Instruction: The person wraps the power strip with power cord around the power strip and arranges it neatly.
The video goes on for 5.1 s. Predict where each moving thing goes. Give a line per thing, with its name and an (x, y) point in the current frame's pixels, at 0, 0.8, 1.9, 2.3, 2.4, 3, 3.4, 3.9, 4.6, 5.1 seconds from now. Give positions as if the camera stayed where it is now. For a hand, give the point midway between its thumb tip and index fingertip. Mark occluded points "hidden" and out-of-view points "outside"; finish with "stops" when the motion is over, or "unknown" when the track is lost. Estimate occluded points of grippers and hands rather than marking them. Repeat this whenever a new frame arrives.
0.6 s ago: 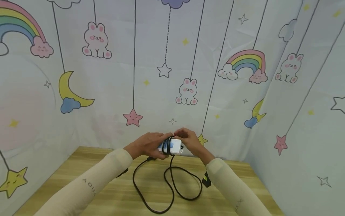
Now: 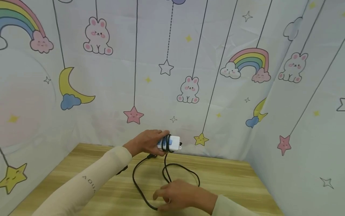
white and blue power strip with black cord: (168, 143) (169, 144) (169, 138) (171, 135) (171, 134) (165, 134) (164, 137) (164, 143) (165, 146) (165, 148)
left hand: (164, 143) (165, 144) (166, 139) (167, 137) (168, 136) (160, 134) (159, 136) (161, 145) (160, 147) (162, 149)
right hand: (155, 196) (165, 179) (168, 165) (166, 150) (164, 151) (163, 150) (167, 144) (166, 145) (163, 146) (163, 144)

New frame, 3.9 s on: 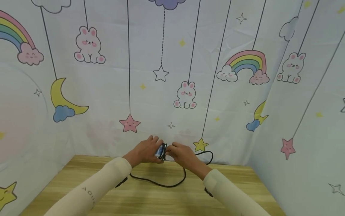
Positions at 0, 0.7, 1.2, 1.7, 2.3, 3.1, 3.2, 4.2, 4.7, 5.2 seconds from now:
white and blue power strip with black cord: (162, 151) (162, 154) (163, 156) (165, 157) (165, 157) (167, 155) (167, 155) (166, 140) (164, 139) (161, 146)
left hand: (159, 153) (158, 155) (160, 158) (163, 157) (161, 159) (163, 158) (164, 157) (162, 143) (160, 142) (157, 151)
right hand: (164, 153) (160, 155) (160, 152) (163, 150) (169, 144) (169, 143) (169, 144) (167, 156) (164, 160) (164, 162)

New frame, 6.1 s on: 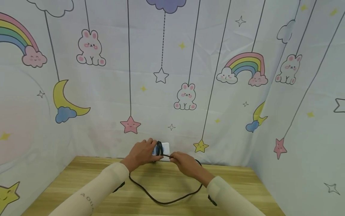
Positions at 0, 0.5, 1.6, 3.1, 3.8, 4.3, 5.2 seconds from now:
white and blue power strip with black cord: (159, 149) (157, 145) (167, 159) (160, 136) (159, 135) (157, 139) (160, 156)
left hand: (156, 151) (154, 148) (164, 158) (156, 139) (154, 140) (153, 143) (157, 158)
right hand: (167, 159) (175, 159) (169, 146) (173, 154) (169, 158) (167, 157) (163, 157)

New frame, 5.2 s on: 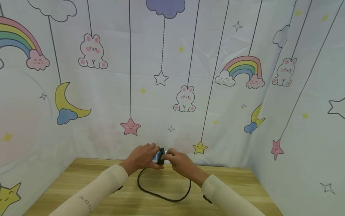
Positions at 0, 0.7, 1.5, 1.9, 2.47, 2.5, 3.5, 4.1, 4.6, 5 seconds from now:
white and blue power strip with black cord: (160, 157) (164, 163) (163, 165) (165, 165) (166, 164) (166, 163) (167, 148) (162, 136) (161, 135) (160, 142)
left hand: (157, 159) (159, 164) (158, 164) (160, 165) (161, 164) (161, 164) (163, 150) (159, 140) (157, 141) (156, 146)
right hand: (163, 158) (164, 155) (166, 154) (163, 152) (166, 151) (166, 151) (171, 154) (167, 158) (164, 157) (164, 159)

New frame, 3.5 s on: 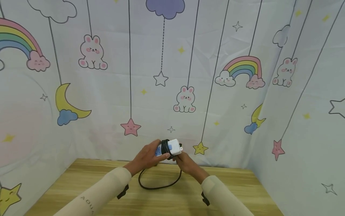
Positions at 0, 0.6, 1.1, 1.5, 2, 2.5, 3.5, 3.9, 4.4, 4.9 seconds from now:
white and blue power strip with black cord: (167, 148) (162, 137) (161, 136) (160, 142) (160, 153) (161, 155) (163, 165) (166, 165) (167, 161) (167, 154)
left hand: (163, 150) (159, 141) (157, 141) (156, 146) (156, 157) (157, 158) (160, 167) (164, 166) (166, 161) (165, 155)
right hand: (171, 155) (167, 159) (164, 157) (164, 160) (162, 161) (164, 160) (166, 155) (165, 153) (167, 144) (168, 151)

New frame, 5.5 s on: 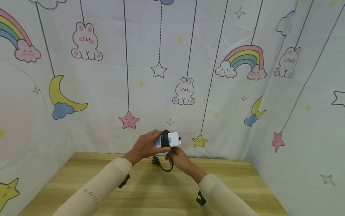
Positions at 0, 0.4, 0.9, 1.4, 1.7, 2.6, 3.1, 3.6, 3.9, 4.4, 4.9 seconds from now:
white and blue power strip with black cord: (166, 140) (166, 139) (164, 136) (165, 134) (164, 133) (162, 133) (161, 136) (160, 137) (160, 138) (162, 147) (163, 156)
left hand: (164, 141) (164, 140) (162, 137) (162, 136) (161, 134) (159, 135) (158, 139) (156, 140) (156, 142) (159, 150) (161, 160)
right hand: (163, 148) (163, 148) (162, 151) (164, 157) (164, 156) (165, 153) (166, 159) (167, 159) (168, 157) (168, 159) (164, 160)

